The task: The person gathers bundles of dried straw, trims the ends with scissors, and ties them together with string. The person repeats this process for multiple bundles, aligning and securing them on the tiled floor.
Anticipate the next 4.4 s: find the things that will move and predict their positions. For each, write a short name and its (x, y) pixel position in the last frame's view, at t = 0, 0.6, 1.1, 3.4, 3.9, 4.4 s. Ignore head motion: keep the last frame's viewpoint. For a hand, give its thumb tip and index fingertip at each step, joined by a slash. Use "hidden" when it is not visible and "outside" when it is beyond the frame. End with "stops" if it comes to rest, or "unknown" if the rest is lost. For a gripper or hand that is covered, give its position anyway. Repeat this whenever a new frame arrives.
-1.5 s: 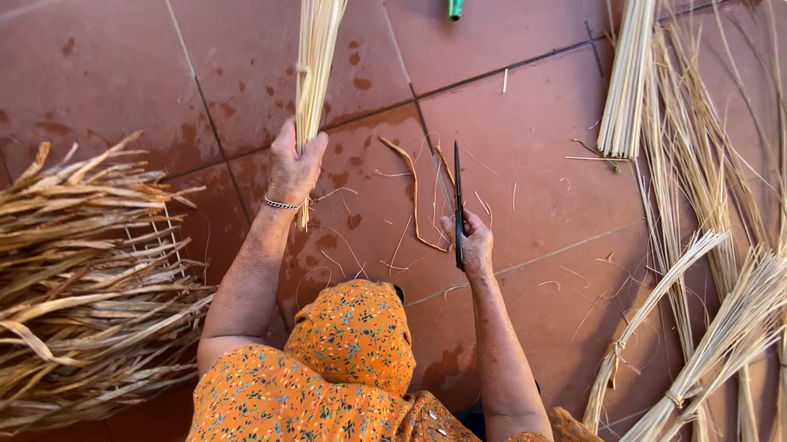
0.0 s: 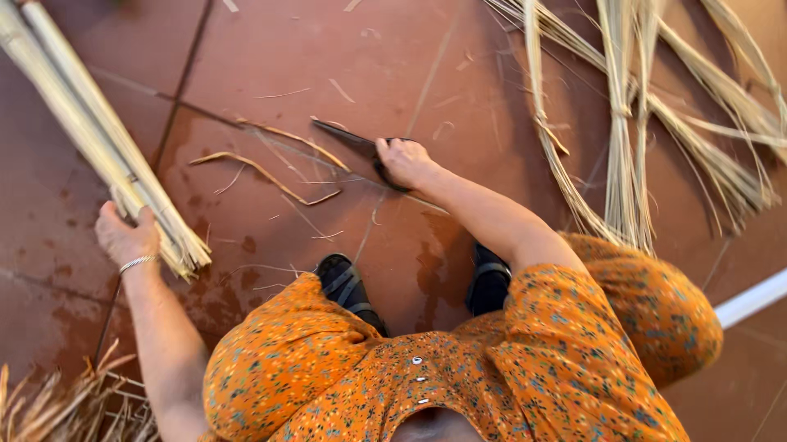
black-handled scissors: (365, 147) (380, 155) stops
thick pale trimmed straw bundle: (92, 129) (252, 162) stops
golden straw bundle: (620, 123) (630, 165) (623, 166) (444, 250) (179, 171) hidden
thin straw bundle with broad tie: (541, 129) (541, 129) (541, 129) (545, 218) hidden hidden
long tied straw bundle: (676, 126) (676, 126) (676, 126) hidden (677, 83) (690, 178)
left hand: (144, 204)/(112, 195) (258, 156)/(252, 138) (419, 144)/(416, 127) (489, 252)/(505, 224) (224, 136)/(197, 118) unknown
right hand: (380, 162)/(384, 147) (614, 101)/(637, 99) (603, 153)/(620, 154) unknown

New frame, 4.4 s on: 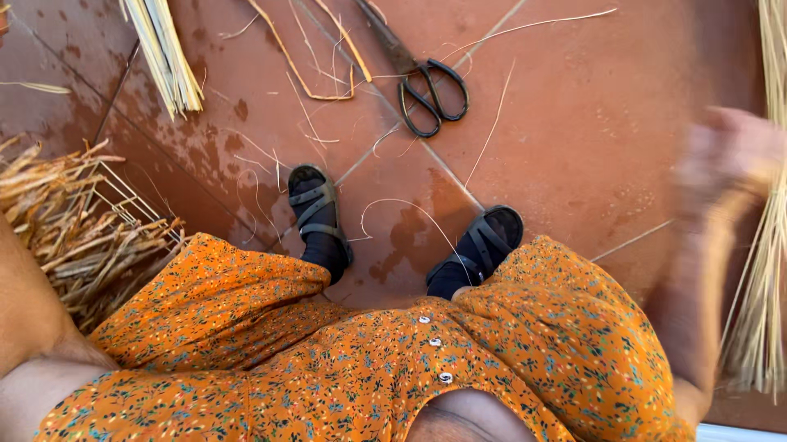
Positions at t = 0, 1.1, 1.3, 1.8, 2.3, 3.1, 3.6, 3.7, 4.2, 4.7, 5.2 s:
black-handled scissors: (412, 70) (685, 124) (665, 161) (572, 152) (563, 134) stops
golden straw bundle: hidden hidden hidden hidden (242, 114) (200, 105) (287, 70) (290, 70) (298, 28) (245, 33) outside
thin knotted straw bundle: hidden hidden hidden hidden hidden hidden (264, 69) (266, 66) (250, 13) stops
right hand: (684, 137)/(688, 134) (679, 156)/(703, 118) (660, 192)/(687, 161) (583, 179)/(603, 160) (460, 227)/(467, 226) (609, 112)/(602, 114) (561, 12)/(554, 23) (591, 7)/(583, 19) outside unknown

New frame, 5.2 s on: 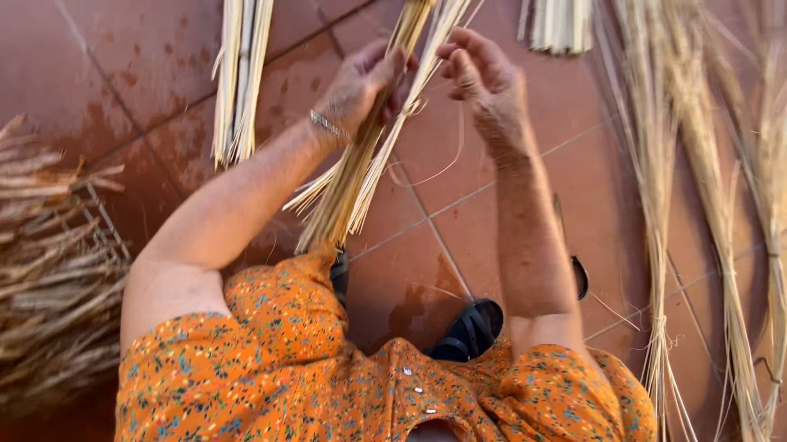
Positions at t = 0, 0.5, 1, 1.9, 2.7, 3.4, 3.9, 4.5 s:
golden straw bundle: (379, 104) (459, 94) (461, 117) (463, 129) (453, 135) (454, 128) (449, 123) (428, 122)
twisted straw tie: (431, 69) (469, 54) (444, 70) (450, 84) (441, 88) (449, 72) (444, 79) (422, 90)
left hand: (398, 53)/(409, 70) (448, 60)/(437, 44) (425, 72)/(434, 64) (419, 96)/(438, 88) (425, 108)/(414, 108) (428, 97)/(424, 88) (437, 94)/(433, 94) (422, 77)/(410, 39)
right hand: (451, 65)/(452, 39) (460, 68)/(463, 61) (482, 69)/(468, 61) (494, 71)/(458, 67) (476, 78)/(452, 67) (470, 80)/(452, 63) (429, 88)/(447, 55) (454, 72)/(418, 87)

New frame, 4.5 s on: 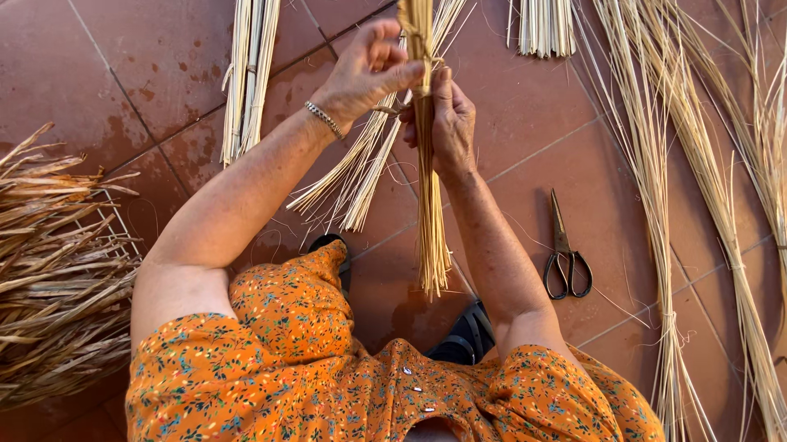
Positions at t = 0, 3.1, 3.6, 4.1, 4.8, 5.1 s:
golden straw bundle: (424, 123) hidden (576, 119) (515, 116) (481, 83) (418, 120)
thin straw bundle with broad tie: (357, 147) (357, 147) (362, 126) (316, 108) stops
thin knotted straw bundle: (384, 147) (384, 147) (374, 121) (335, 119) stops
twisted straw tie: (418, 93) hidden (521, 88) stops
left hand: (415, 77)/(405, 44) (449, 131)/(427, 97) (345, 170)/(343, 119) (453, 176)/(452, 92) (424, 93)/(432, 29) (386, 94)/(402, 65)

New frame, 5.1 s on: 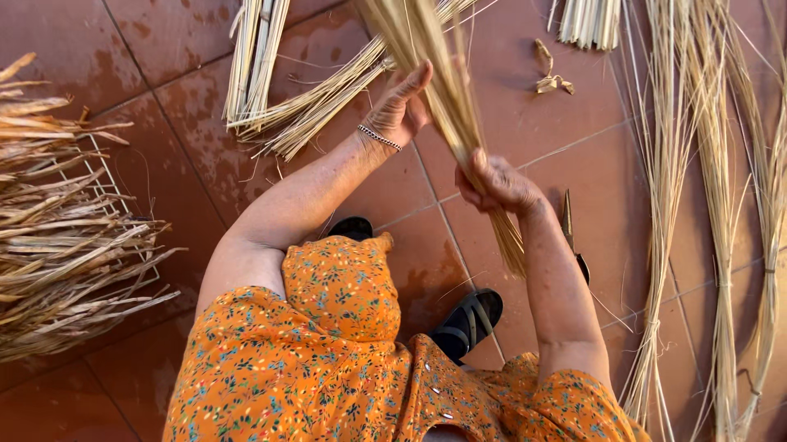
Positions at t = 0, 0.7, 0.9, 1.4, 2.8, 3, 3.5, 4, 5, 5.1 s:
black-handled scissors: (572, 246) (572, 246) (572, 246) (572, 246) (572, 246) (572, 246) (572, 246) (547, 265) (549, 160) (558, 158)
golden straw bundle: (449, 104) (432, 141) (433, 140) (450, 128) (456, 147) (453, 153) (421, 142) (405, 112) (370, 74) (365, 75)
left hand: (423, 73)/(437, 39) (407, 108)/(426, 107) (409, 111)/(425, 110) (448, 111)/(466, 107) (404, 180)/(399, 197) (398, 186)/(391, 199) (384, 179)/(381, 180) (375, 157)/(370, 156) (350, 126)/(343, 128) (345, 128)/(338, 130)
right hand: (480, 152)/(466, 187) (471, 215)/(449, 237) (477, 216)/(454, 240) (460, 175)/(444, 201) (461, 159)/(442, 161) (451, 172)/(443, 165) (433, 178)/(433, 168) (540, 287)/(550, 281) (516, 212)/(541, 168) (529, 209)/(530, 153)

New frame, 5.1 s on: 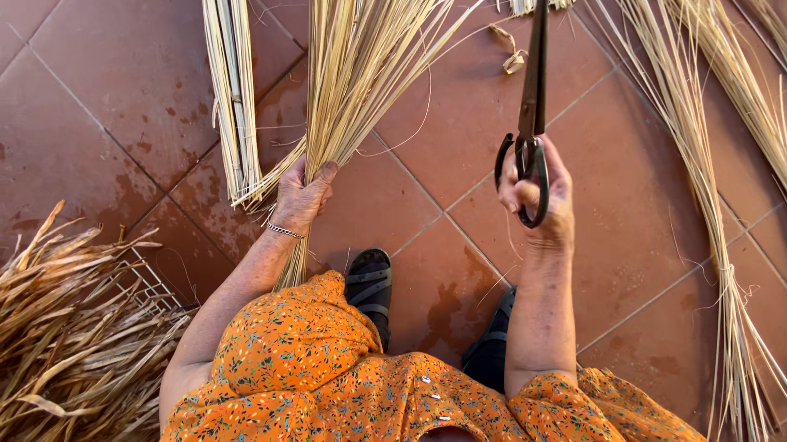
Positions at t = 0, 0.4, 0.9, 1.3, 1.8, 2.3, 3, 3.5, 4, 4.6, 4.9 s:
black-handled scissors: (530, 133) (487, 117) (609, 91) (489, 135) (531, 99) (480, 127) (532, 100) (496, 90) (562, 90) (652, 26) (752, 3)
golden straw bundle: (338, 110) (350, 113) (358, 109) (354, 112) (357, 114) (347, 114) (358, 108) (368, 114) (380, 109) (388, 115) (403, 126)
left hand: (334, 166)/(331, 168) (339, 179)/(336, 171) (339, 187)/(338, 184) (338, 186)/(336, 177) (339, 188)/(339, 178) (333, 186)/(332, 176) (337, 184)/(337, 184) (343, 195)/(343, 191) (341, 194)/(348, 201) (341, 199)/(353, 212) (342, 210)/(352, 225)
right hand: (530, 189)/(518, 130) (546, 146)/(448, 118) (625, 119)/(558, 70) (527, 164)/(445, 124) (549, 125)/(480, 84) (466, 145)/(470, 108) (511, 132)/(509, 81) (480, 100)/(488, 85) (532, 116)/(539, 71) (656, 27)/(618, 26) outside

